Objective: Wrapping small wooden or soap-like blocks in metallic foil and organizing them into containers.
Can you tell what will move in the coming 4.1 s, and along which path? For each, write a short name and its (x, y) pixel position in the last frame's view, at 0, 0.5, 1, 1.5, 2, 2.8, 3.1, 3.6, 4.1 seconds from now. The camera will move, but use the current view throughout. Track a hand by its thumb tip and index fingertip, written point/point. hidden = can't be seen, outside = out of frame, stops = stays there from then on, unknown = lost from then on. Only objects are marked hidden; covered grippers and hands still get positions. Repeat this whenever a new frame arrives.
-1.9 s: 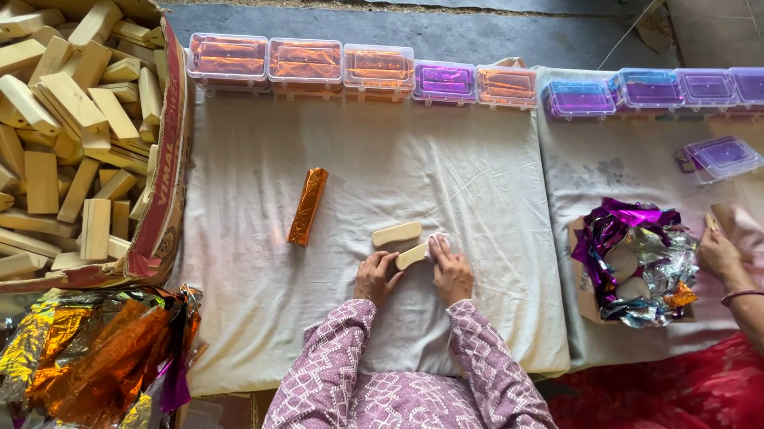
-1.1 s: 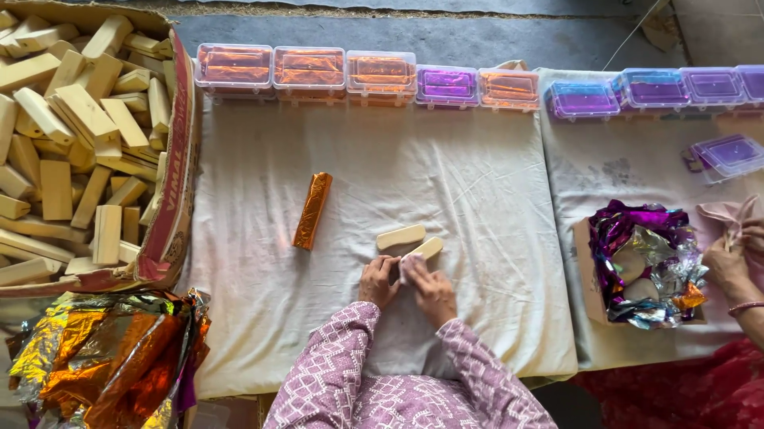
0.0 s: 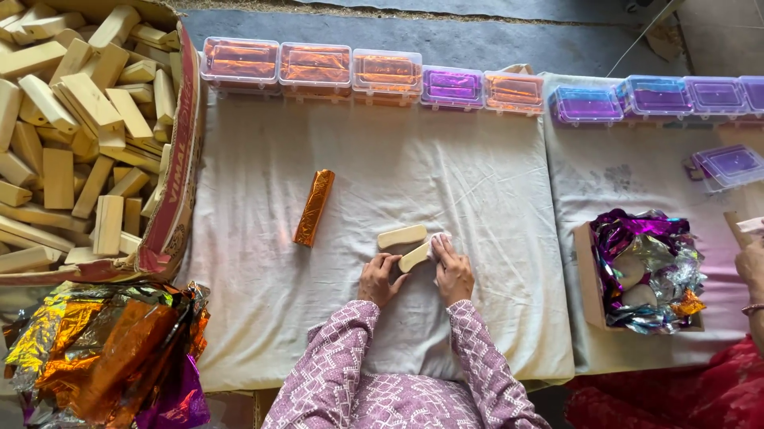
small pinkish-white wiping cloth: (441, 244) (446, 248) (424, 251) (436, 247) (413, 264) (439, 242) (420, 266) (410, 262) (428, 249)
right hand: (437, 265)/(430, 240) (446, 263)/(444, 238) (427, 271)/(422, 243) (436, 267)/(430, 242) (421, 281)/(416, 256) (441, 262)/(436, 236) (430, 284)/(418, 257) (420, 277)/(409, 254) (431, 270)/(427, 244)

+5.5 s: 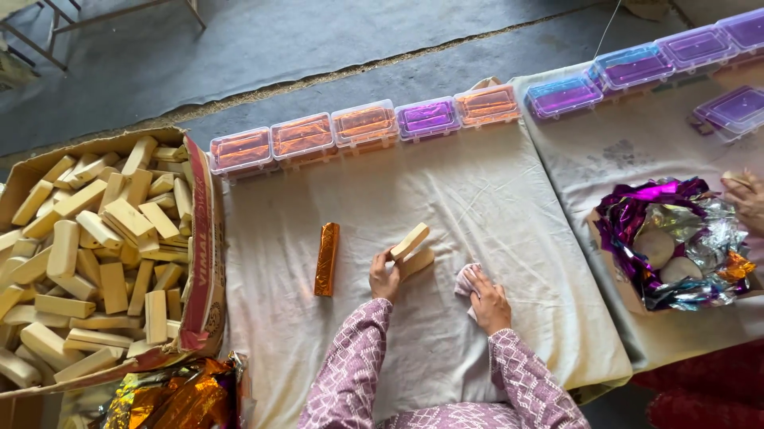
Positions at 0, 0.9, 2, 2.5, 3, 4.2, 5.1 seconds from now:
pale wooden block: (415, 263) (415, 263) (440, 279) (439, 282) (439, 279) (436, 284) (439, 278)
small pinkish-white wiping cloth: (467, 279) (468, 271) (432, 295) (428, 301) (434, 290) (457, 275) (448, 280)
left hand: (399, 261)/(394, 246) (402, 280)/(384, 264) (426, 310)/(419, 286) (426, 312)/(417, 289) (427, 311)/(418, 286) (433, 306)/(422, 283) (429, 304)/(419, 283)
right hand: (472, 290)/(467, 268) (475, 286)/(467, 265) (443, 311)/(428, 289) (440, 317)/(425, 291) (447, 306)/(432, 282) (462, 292)/(447, 269) (457, 300)/(438, 279)

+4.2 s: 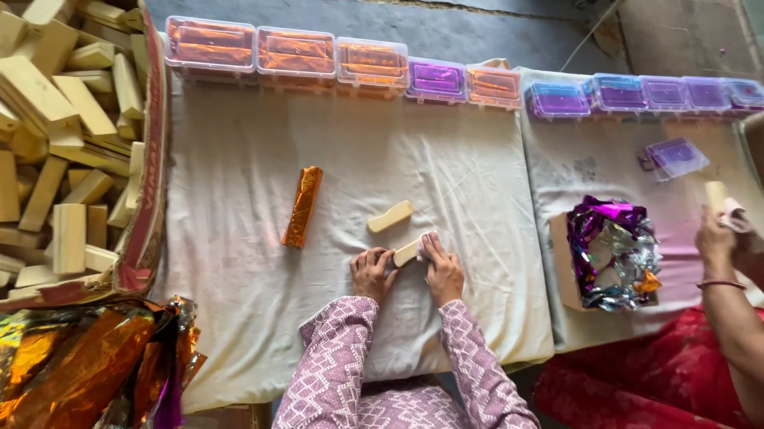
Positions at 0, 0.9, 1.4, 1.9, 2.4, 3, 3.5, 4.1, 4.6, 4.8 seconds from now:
small pinkish-white wiping cloth: (427, 245) (417, 249) (413, 251) (404, 252) (397, 258) (394, 259) (401, 256) (395, 262) (402, 254) (420, 241)
left hand: (396, 271)/(391, 247) (393, 268)/(389, 246) (391, 263)/(387, 242) (383, 248)/(388, 260) stops
right hand: (427, 262)/(419, 238) (422, 269)/(409, 245) (424, 269)/(413, 245) (415, 266)/(405, 241) (409, 273)/(399, 247) (401, 275)/(391, 249) (407, 272)/(397, 247) (404, 274)/(394, 249) (410, 271)/(399, 244) (420, 262)/(414, 234)

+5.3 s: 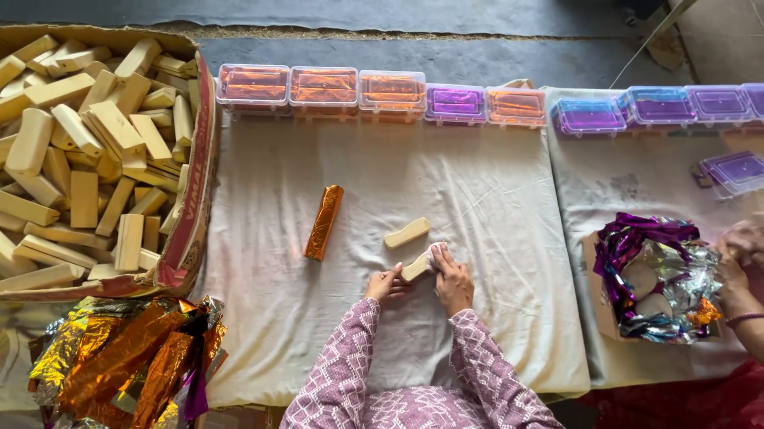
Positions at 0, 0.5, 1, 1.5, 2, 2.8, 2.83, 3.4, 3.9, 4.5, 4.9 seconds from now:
pale wooden block: (419, 266) (417, 267) (412, 264) (417, 263) (415, 266) (426, 252) (426, 251) (430, 254) (429, 257) (421, 266) (428, 257)
small pinkish-white wiping cloth: (438, 254) (433, 257) (429, 256) (422, 259) (427, 257) (411, 264) (409, 265) (415, 267) (429, 261) (437, 261) (413, 269)
left hand: (400, 263)/(408, 275) (400, 265)/(408, 276) (395, 263)/(401, 276) (396, 262)/(403, 275) (398, 263)/(405, 276) (405, 273)/(402, 260) (404, 275)/(401, 261) (406, 275)/(404, 264) (413, 276)/(410, 264) (418, 280)/(413, 266) (410, 281)/(399, 248)
right hand: (438, 274)/(431, 248) (436, 278)/(425, 255) (431, 282)/(419, 254) (425, 277)/(416, 252) (430, 280)/(421, 253) (422, 277)/(412, 254) (418, 282)/(408, 258) (425, 287)/(414, 263) (435, 280)/(422, 256) (442, 278)/(433, 255) (424, 288)/(409, 264)

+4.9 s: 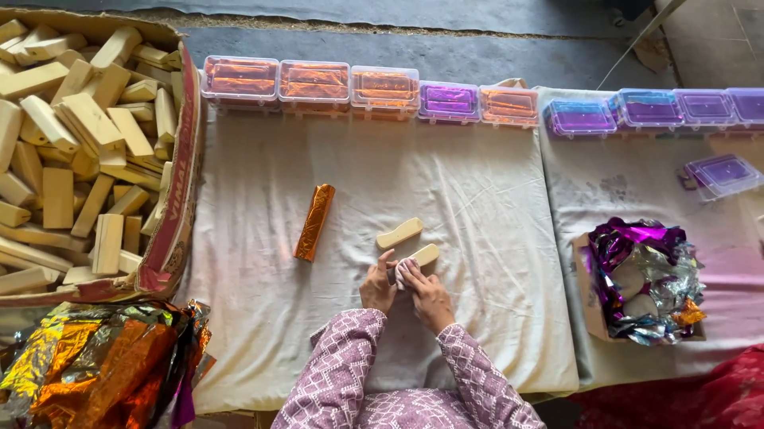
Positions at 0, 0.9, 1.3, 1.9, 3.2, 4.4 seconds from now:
small pinkish-white wiping cloth: (405, 272) (409, 268) (426, 255) (429, 252) (411, 273) (441, 255)
left hand: (401, 283)/(390, 250) (400, 283)/(383, 249) (402, 284)/(383, 249) (403, 283)/(385, 249) (397, 272)/(403, 276) (399, 275)/(404, 277)
right hand: (416, 291)/(401, 266) (416, 287)/(405, 260) (430, 279)/(420, 250) (428, 274)/(420, 247) (422, 293)/(407, 266) (448, 271)/(440, 246)

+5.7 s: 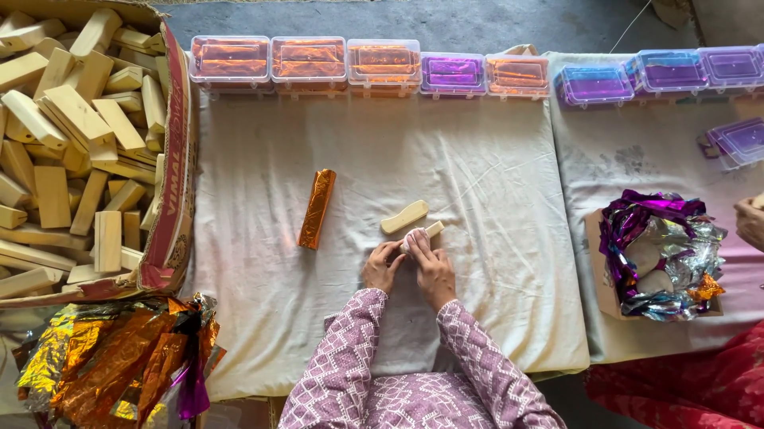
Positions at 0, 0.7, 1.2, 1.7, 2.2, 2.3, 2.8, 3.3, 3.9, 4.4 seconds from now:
small pinkish-white wiping cloth: (415, 242) (418, 247) (430, 240) (416, 249) (418, 248) (414, 252) (413, 252) (414, 255) (434, 239) (435, 235)
left hand: (408, 256)/(402, 240) (405, 263)/(403, 243) (411, 264)/(395, 239) (409, 264)/(396, 240) (408, 265)/(396, 241) (407, 266)/(397, 241) (405, 266)/(397, 241) (405, 264)/(397, 241) (413, 271)/(402, 242) (413, 266)/(403, 246)
right hand: (427, 258)/(412, 236) (423, 267)/(413, 240) (435, 260)/(425, 233) (433, 266)/(417, 241) (429, 266)/(415, 240) (425, 269)/(411, 247) (426, 270)/(409, 244) (425, 272)/(409, 247) (434, 260)/(426, 232) (437, 256)/(428, 231)

